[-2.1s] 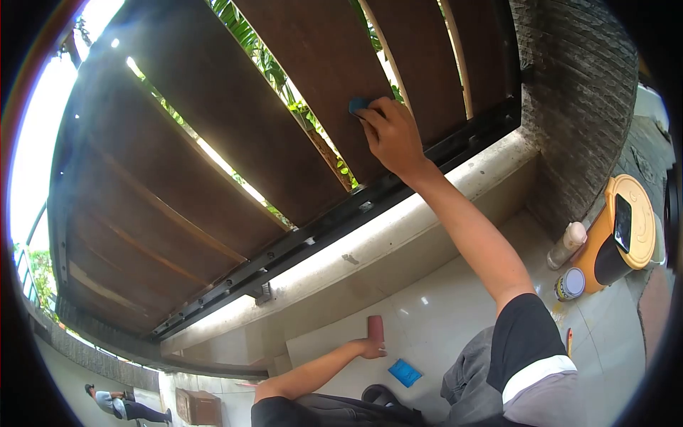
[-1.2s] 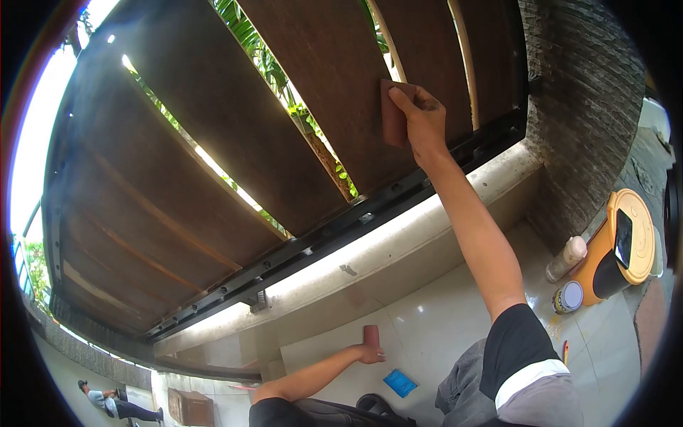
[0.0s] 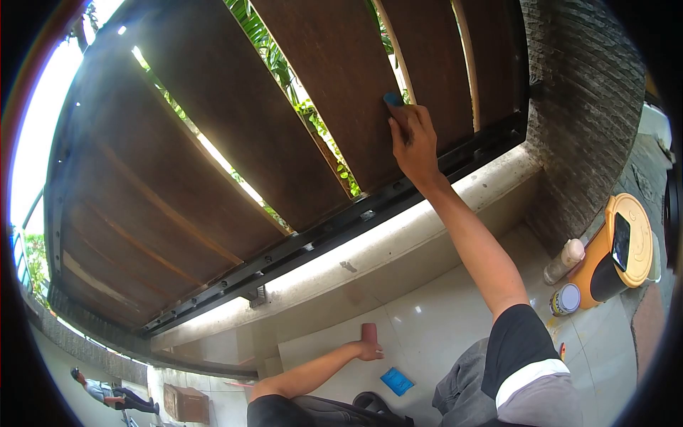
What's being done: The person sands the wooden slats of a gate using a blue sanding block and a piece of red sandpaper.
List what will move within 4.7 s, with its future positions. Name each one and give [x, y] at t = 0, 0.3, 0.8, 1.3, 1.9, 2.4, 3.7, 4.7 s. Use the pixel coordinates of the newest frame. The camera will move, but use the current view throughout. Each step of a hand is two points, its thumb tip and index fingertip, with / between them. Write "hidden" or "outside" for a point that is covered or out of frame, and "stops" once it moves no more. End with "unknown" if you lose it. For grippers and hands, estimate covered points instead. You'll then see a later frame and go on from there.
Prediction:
blue-backed folded sandpaper: [396, 109] [387, 124] [382, 119] [374, 119] [383, 124] [382, 124] [372, 110] [351, 23]
left hand: [385, 358]/[380, 350] [384, 358]/[379, 351] [380, 357]/[373, 356] [376, 355]/[367, 356] [381, 353]/[373, 354] [379, 357]/[373, 356] [383, 358]/[379, 352] [381, 361]/[375, 357]
right hand: [394, 121]/[397, 109] [395, 137]/[387, 119] [383, 132]/[377, 112] [378, 131]/[365, 109] [382, 138]/[372, 116] [381, 138]/[372, 115] [382, 126]/[362, 101] [352, 49]/[342, 21]

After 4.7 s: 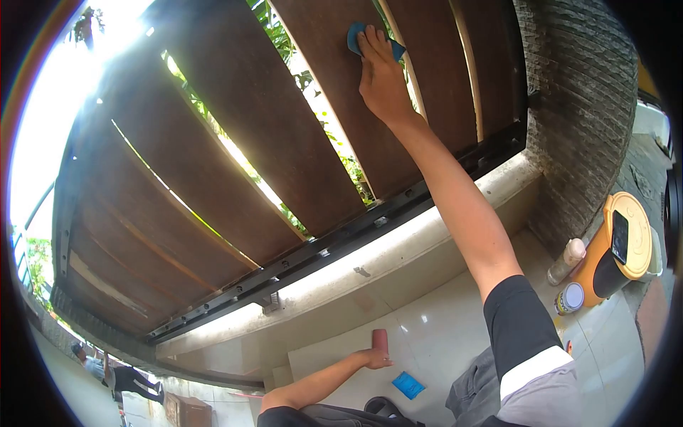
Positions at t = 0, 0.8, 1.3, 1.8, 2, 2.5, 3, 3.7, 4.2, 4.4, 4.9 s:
blue-backed folded sandpaper: [371, 43] [379, 67] outside [384, 6] [376, 51] [366, 4] [371, 10] [375, 18] [372, 15] [388, 60] [398, 96]
left hand: [393, 365]/[386, 362] [393, 357]/[387, 356] [394, 358]/[386, 357] [392, 364]/[385, 360] [393, 360]/[386, 357] [392, 359]/[385, 358] [392, 363]/[385, 359] [393, 359]/[386, 359] [397, 360]/[388, 358] [395, 358]/[388, 354] [400, 355]/[395, 346]
right hand: [372, 67]/[363, 40] [378, 87]/[371, 62] [342, 11]/outside [347, 12]/outside [364, 68]/[366, 44] [348, 18]/outside [360, 30]/[367, 5] [371, 39]/[375, 17] [370, 34]/[370, 14] [381, 77]/[381, 60] [391, 105]/[388, 80]

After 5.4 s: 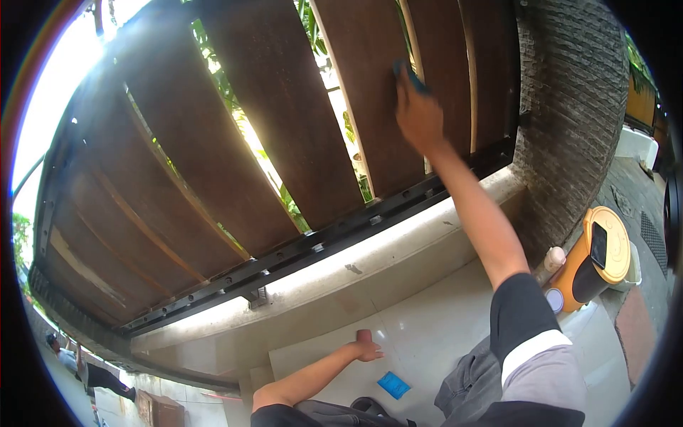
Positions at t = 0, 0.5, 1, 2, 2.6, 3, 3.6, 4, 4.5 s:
blue-backed folded sandpaper: [410, 78] [410, 19] [413, 86] [418, 135] [393, 148] [397, 27] [403, 47] [400, 149] [404, 163]
left hand: [384, 356]/[377, 351] [384, 360]/[377, 356] [380, 369]/[374, 364] [384, 353]/[377, 346] [387, 351]/[377, 348] [398, 356]/[389, 352] [404, 360]/[392, 359] [399, 361]/[386, 358] [398, 357]/[387, 356]
right hand: [398, 89]/[401, 67] [395, 21]/[399, 37] [402, 104]/[407, 80] [411, 143]/[413, 120] [387, 155]/[380, 133] [387, 52]/[384, 21] [404, 64]/[392, 41] [398, 158]/[390, 138] [400, 176]/[392, 157]

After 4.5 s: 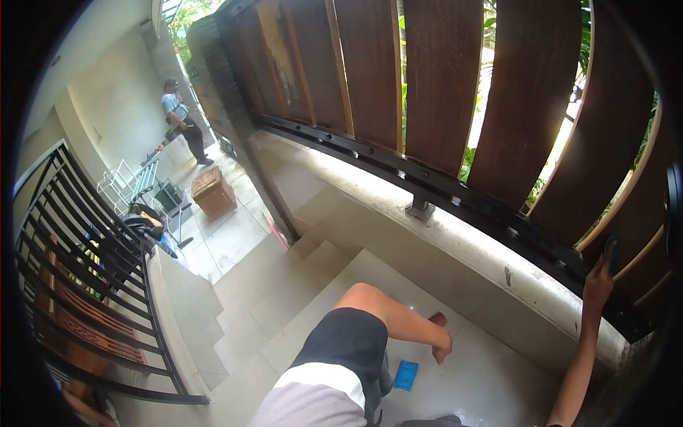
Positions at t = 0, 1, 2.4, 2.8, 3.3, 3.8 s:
left hand: [439, 365]/[432, 354] [436, 367]/[430, 354] [427, 367]/[427, 354] stops
right hand: [600, 259]/[611, 240] [593, 267]/[604, 243] [604, 269]/[613, 258] [607, 271]/[614, 256] [607, 266]/[611, 254] [602, 257]/[603, 247]

